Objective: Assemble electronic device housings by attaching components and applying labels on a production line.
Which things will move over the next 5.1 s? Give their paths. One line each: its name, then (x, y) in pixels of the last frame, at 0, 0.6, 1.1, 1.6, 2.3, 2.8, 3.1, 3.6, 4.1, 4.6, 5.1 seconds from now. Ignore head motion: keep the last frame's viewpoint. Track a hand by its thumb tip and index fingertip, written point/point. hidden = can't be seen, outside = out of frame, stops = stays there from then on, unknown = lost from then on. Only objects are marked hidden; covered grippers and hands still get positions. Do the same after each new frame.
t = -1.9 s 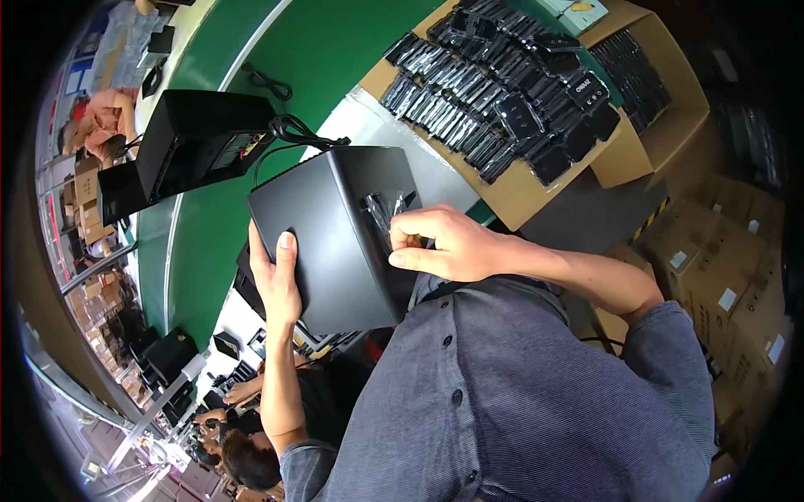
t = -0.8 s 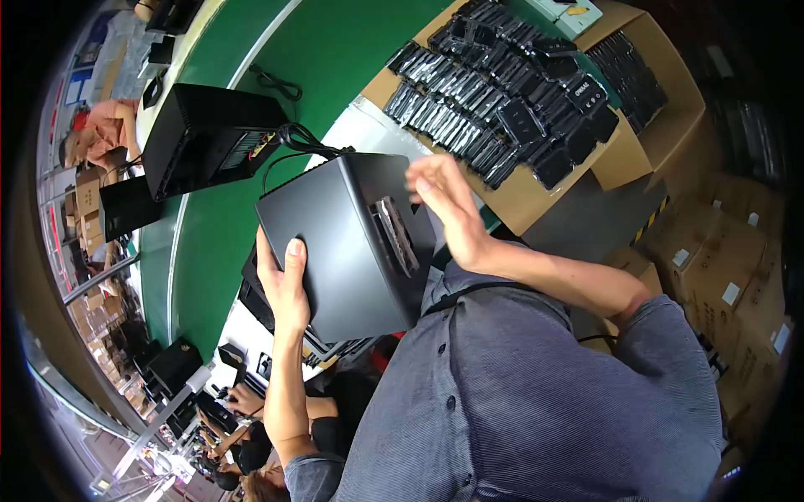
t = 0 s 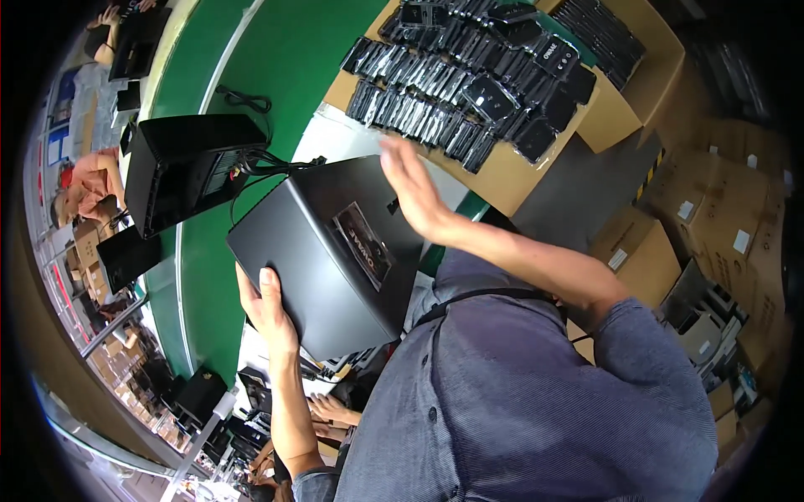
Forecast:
black speaker housing with power cord: (327, 255) (329, 240) (325, 231) (357, 225) outside (194, 8) (181, 16) stops
black speaker housing with power cord: (191, 169) (191, 169) (191, 169) (191, 169) (191, 169) (191, 169) (191, 169) (176, 128) (305, 232) (331, 238) (331, 238)
small black faceplate in plastic film: (363, 245) (371, 228) (359, 222) hidden hidden hidden hidden hidden hidden hidden hidden
left hand: (266, 267)/(250, 242) (272, 256)/(258, 231) (268, 256)/(257, 250) (314, 240)/(295, 267) unknown
right hand: (384, 158)/(380, 142) (370, 154)/(365, 142) (358, 178)/(356, 126) (430, 190)/(413, 196) (387, 214)/(389, 210) (407, 242)/(410, 240) (406, 235)/(408, 232) (349, 171)/(343, 181) (345, 145)/(336, 146) (404, 154)/(388, 140) (400, 169)/(382, 158)

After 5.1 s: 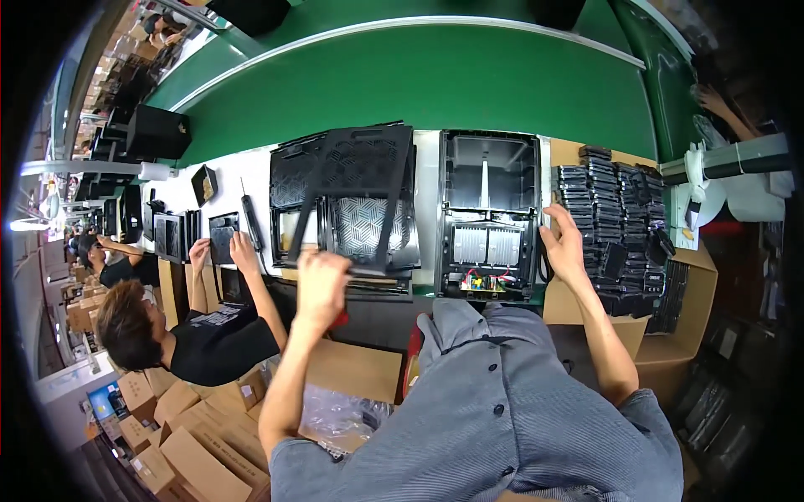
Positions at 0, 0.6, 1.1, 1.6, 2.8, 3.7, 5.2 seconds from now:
black speaker housing with power cord: (489, 213) (489, 213) (489, 213) (489, 213) (489, 213) (489, 213) (515, 234)
black front panel with hexagon grille: (358, 195) (393, 145) (459, 208) (440, 218) (466, 213) (469, 216) (558, 201)
left hand: (342, 273)/(345, 261) (256, 7)/outside (336, 35)/(426, 38) (405, 62)/(422, 89) (462, 139)/(459, 124) (488, 148)/(488, 128) (496, 227)/(470, 203)
right hand: (546, 229)/(547, 211) (498, 287)/(492, 205) (495, 348)/(512, 275) (513, 267)/(509, 239) (511, 292)/(517, 305) (463, 290)/(486, 242) (600, 284)/(603, 282)

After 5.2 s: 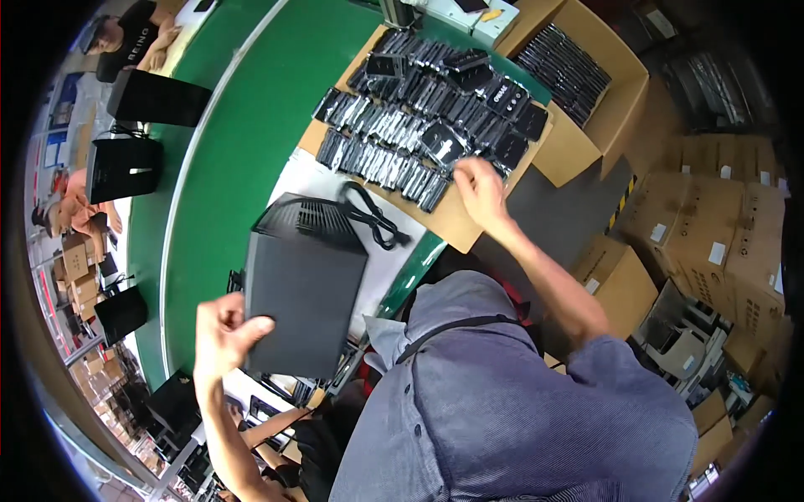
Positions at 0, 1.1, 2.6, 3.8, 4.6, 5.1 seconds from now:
black speaker housing with power cord: (304, 289) (282, 276) stops
small black faceplate in plastic film: (442, 144) (422, 174) (381, 257) (393, 294) (379, 313) (371, 320)
black front panel with hexagon grille: (305, 220) (270, 211) stops
left hand: (271, 321)/(250, 329) (394, 260)/(368, 227) (340, 271)/(365, 284) (358, 270)/(368, 287) (351, 284)/(355, 303) (344, 289)/(349, 307)
right hand: (457, 174)/(460, 166) (440, 151)/(446, 152) (408, 225)/(408, 230) (397, 248)/(407, 256) (413, 289)/(412, 292) (402, 292)/(405, 295)

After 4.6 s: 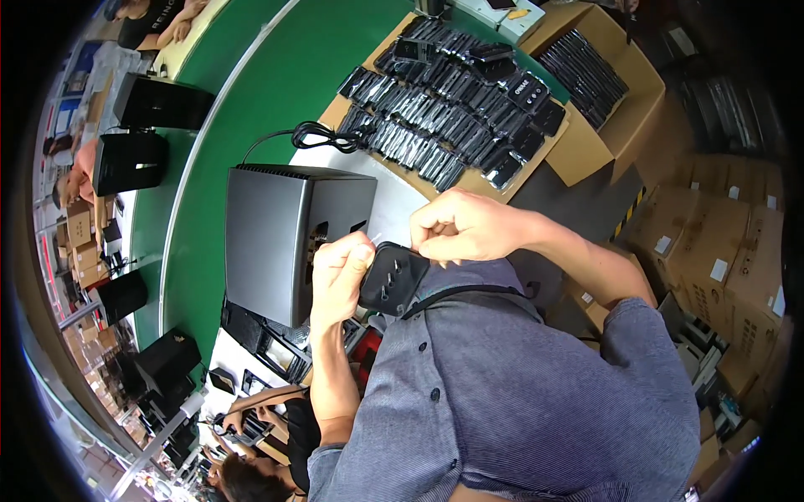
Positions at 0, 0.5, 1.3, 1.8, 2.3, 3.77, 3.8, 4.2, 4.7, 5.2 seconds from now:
small black faceplate in plastic film: (392, 279) (384, 285) (367, 293) (368, 273) (367, 266) (368, 228) (366, 226) (338, 225) (339, 224) (333, 216)
left hand: (369, 244)/(370, 266) (361, 248)/(362, 270) (337, 244)/(354, 249) (331, 233)/(349, 232) (327, 241)/(347, 244) (244, 249)/(260, 252) (245, 254)/(261, 255) (261, 244)/(245, 226) (269, 242)/(245, 225) (264, 235)/(243, 217)
right hand: (429, 255)/(428, 259) (419, 257)/(421, 260) (400, 263)/(417, 285) (410, 256)/(407, 236) (399, 236)/(401, 235) (370, 225)/(385, 236) (366, 222)/(384, 232) (336, 225)/(356, 229) (333, 224)/(354, 226) (325, 220)/(351, 220)

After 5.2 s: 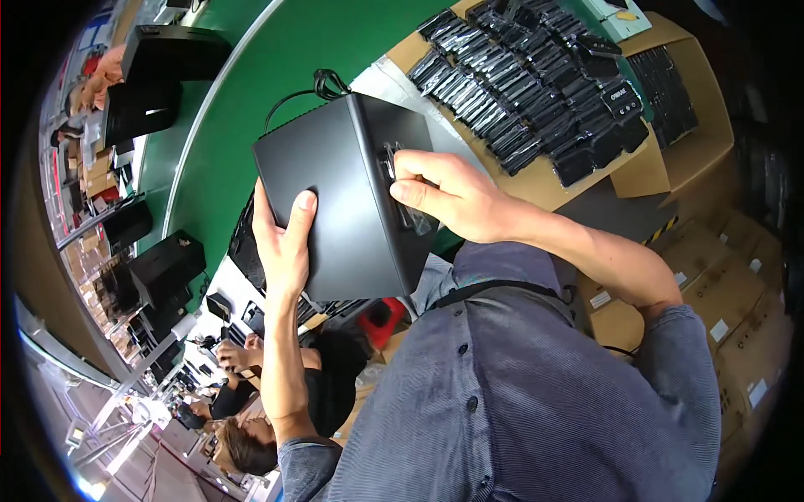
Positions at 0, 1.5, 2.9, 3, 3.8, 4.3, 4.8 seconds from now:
black speaker housing with power cord: (345, 196) (318, 103) (152, 143) stops
black front panel with hexagon grille: hidden (314, 250) (314, 250) (314, 250) (314, 232) (314, 238) (241, 259)
left hand: (310, 191)/(282, 161) (288, 74)/(227, 105) outside (216, 42)/(216, 42) (302, 278)/(295, 276) (312, 276)/(298, 272) (232, 313)/(209, 321)
right hand: (395, 192)/(424, 196) (455, 60)/(424, 40) (391, 174)/(388, 161) (394, 175)/(391, 157) (344, 225)/(337, 200) (341, 227)/(334, 204) (260, 217)/(251, 203)

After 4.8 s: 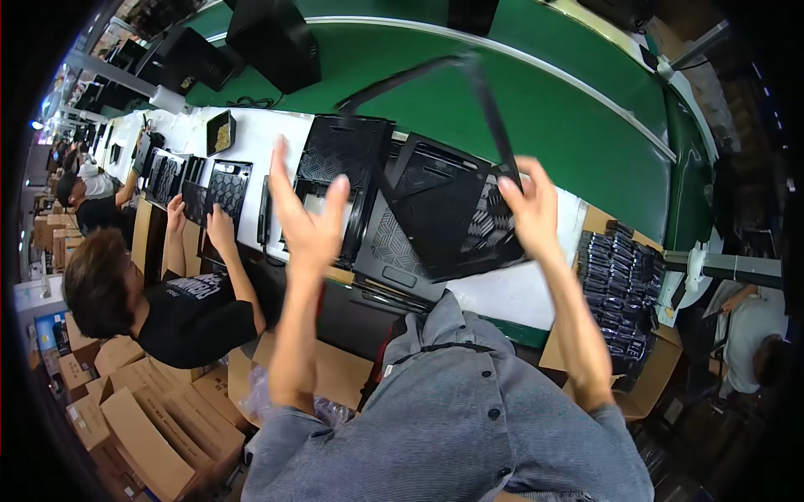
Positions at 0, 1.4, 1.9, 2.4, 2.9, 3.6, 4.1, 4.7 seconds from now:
black front panel with hexagon grille: (446, 176) (328, 184) stops
black front panel with hexagon grille: (402, 223) (416, 217) (425, 220) (435, 224) (467, 204) (421, 233) (423, 229) (518, 250)
left hand: (349, 183)/(303, 146) (292, 248)/(295, 268) (285, 243)/(295, 270) (371, 244)/(349, 224) (365, 169)/(381, 179) (394, 233)/(395, 216) (391, 226)/(371, 204) (450, 279)/(444, 257)
right hand: (499, 183)/(502, 165) (452, 152)/(467, 137) (471, 206)/(475, 206) (484, 211)/(493, 206) (498, 212)/(494, 182) (462, 231)/(470, 225) (458, 223)/(456, 226) (556, 249)/(546, 256)

